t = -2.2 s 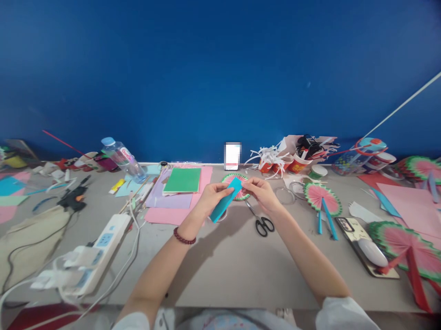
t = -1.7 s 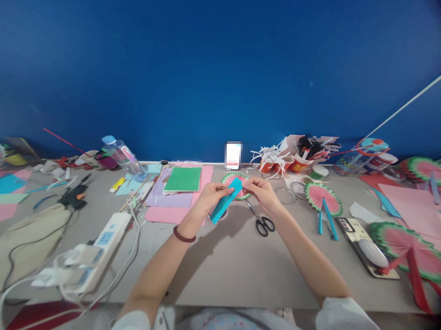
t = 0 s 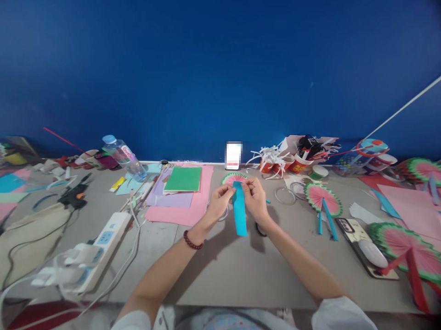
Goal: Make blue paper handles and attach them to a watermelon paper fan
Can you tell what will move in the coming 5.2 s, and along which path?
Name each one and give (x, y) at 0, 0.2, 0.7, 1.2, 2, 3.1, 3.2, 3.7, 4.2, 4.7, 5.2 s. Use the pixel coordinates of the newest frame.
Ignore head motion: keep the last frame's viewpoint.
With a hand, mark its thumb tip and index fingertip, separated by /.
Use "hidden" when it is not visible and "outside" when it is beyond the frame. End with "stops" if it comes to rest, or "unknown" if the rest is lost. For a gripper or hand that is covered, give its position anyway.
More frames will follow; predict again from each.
blue paper strip: (240, 208) (237, 204) (235, 208) (237, 204) (237, 198) (238, 196) (239, 197) (243, 195) stops
left hand: (239, 187)/(233, 197) (236, 186)/(235, 195) (240, 189)/(237, 198) (243, 192)/(241, 195) (240, 191)/(236, 196) (238, 188)/(238, 191) (240, 190)/(240, 192) (243, 195)/(241, 196) stops
right hand: (244, 183)/(244, 186) (242, 183)/(244, 187) (241, 183)/(239, 185) (247, 179)/(249, 185) (252, 177)/(252, 184) (240, 185)/(240, 190) (240, 184)/(241, 190) (244, 182)/(248, 188) stops

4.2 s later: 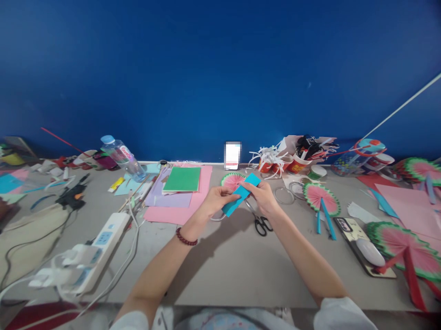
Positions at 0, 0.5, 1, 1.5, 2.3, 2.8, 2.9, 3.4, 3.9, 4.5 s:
left hand: (242, 196)/(238, 197) (243, 196)/(237, 198) (244, 196)/(240, 199) (245, 194)/(241, 199) (243, 193)/(240, 202) (244, 195)/(241, 200) (244, 196)/(241, 200) (247, 197)/(243, 205) (241, 191)/(241, 196) (246, 197)/(239, 204)

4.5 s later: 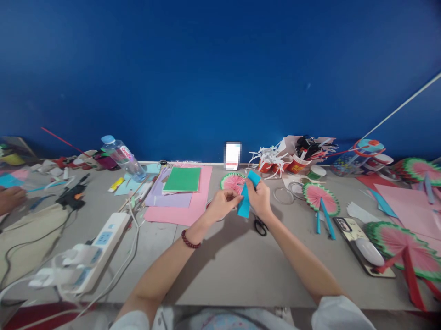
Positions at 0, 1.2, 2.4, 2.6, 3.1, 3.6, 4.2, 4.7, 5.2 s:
blue paper strip: (246, 193) (249, 190) (248, 184) (251, 188) (247, 183) (240, 181) (238, 183) stops
left hand: (246, 196)/(239, 204) (247, 205)/(243, 198) (243, 198)/(238, 203) (242, 201)/(238, 206) (230, 185)/(227, 190) (222, 176)/(222, 185) (229, 184)/(227, 181) (222, 190)/(228, 185) (219, 185)/(223, 181)
right hand: (247, 179)/(249, 189) (252, 175)/(254, 186) (242, 183)/(244, 187) (253, 175)/(256, 179) (263, 170)/(264, 172) (258, 172)/(259, 174) (250, 183)/(247, 180) (260, 191)/(254, 191) (253, 187)/(245, 176)

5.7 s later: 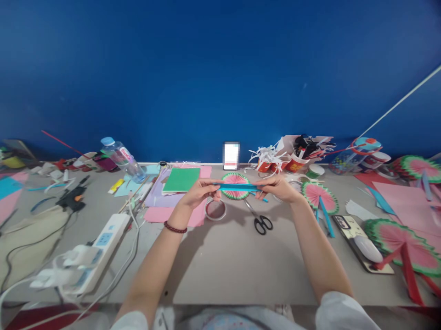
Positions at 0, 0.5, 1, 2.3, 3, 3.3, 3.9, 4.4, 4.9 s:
blue paper strip: (238, 187) (239, 186) (228, 207) (228, 202) (227, 205) (225, 203) (226, 203) (229, 201) (232, 198)
left hand: (219, 188)/(225, 183) (218, 189)/(219, 192) (221, 187)/(228, 190) (240, 197)/(239, 190) (238, 191)/(239, 193) (236, 189)/(237, 191) stops
right hand: (258, 189)/(250, 184) (261, 186)/(256, 187) (252, 199)/(248, 204) (242, 184)/(240, 185) (239, 188)/(239, 189) (240, 191)/(238, 187) (241, 189)/(239, 182) (241, 189)/(241, 188) (240, 189)/(238, 189)

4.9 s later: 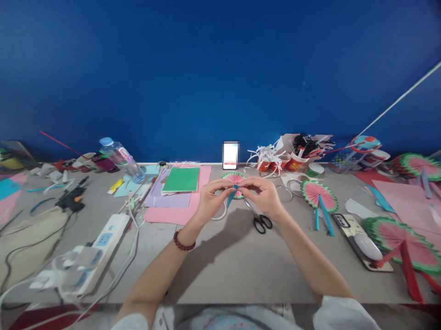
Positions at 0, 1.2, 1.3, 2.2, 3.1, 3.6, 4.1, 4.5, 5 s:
blue paper strip: (231, 197) (234, 199) (234, 200) (230, 206) (231, 207) (231, 207) (230, 208) (233, 205) (240, 194)
left hand: (236, 189)/(235, 188) (237, 191)/(235, 191) (237, 188)/(235, 189) (239, 191)/(240, 195) (241, 196)/(243, 201) stops
right hand: (239, 189)/(237, 188) (239, 191)/(241, 194) (239, 190)/(242, 194) (238, 185)/(235, 188) (239, 183)/(242, 190) (239, 183)/(242, 189) (238, 185)/(238, 189) (236, 189)/(240, 194) (245, 181)/(248, 187)

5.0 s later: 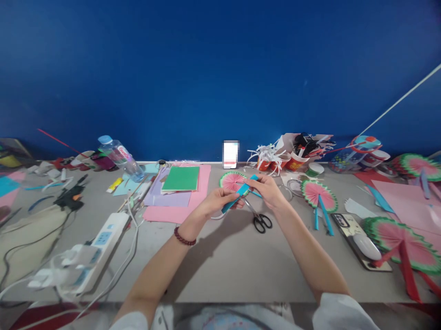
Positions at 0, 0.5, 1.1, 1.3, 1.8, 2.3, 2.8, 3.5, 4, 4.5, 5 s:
blue paper strip: (240, 193) (240, 193) (241, 193) (240, 193) (239, 192) (243, 189) (244, 189) (242, 186) (247, 182) (244, 184) (245, 188)
right hand: (245, 180)/(248, 186) (245, 179)/(249, 186) (243, 180)/(248, 186) (244, 180)/(248, 186) (239, 183)/(238, 187) (241, 181)/(243, 188) (242, 181)/(242, 186) (236, 188)/(236, 190) (240, 182)/(243, 188) (236, 186)/(237, 190) (248, 178)/(252, 181)

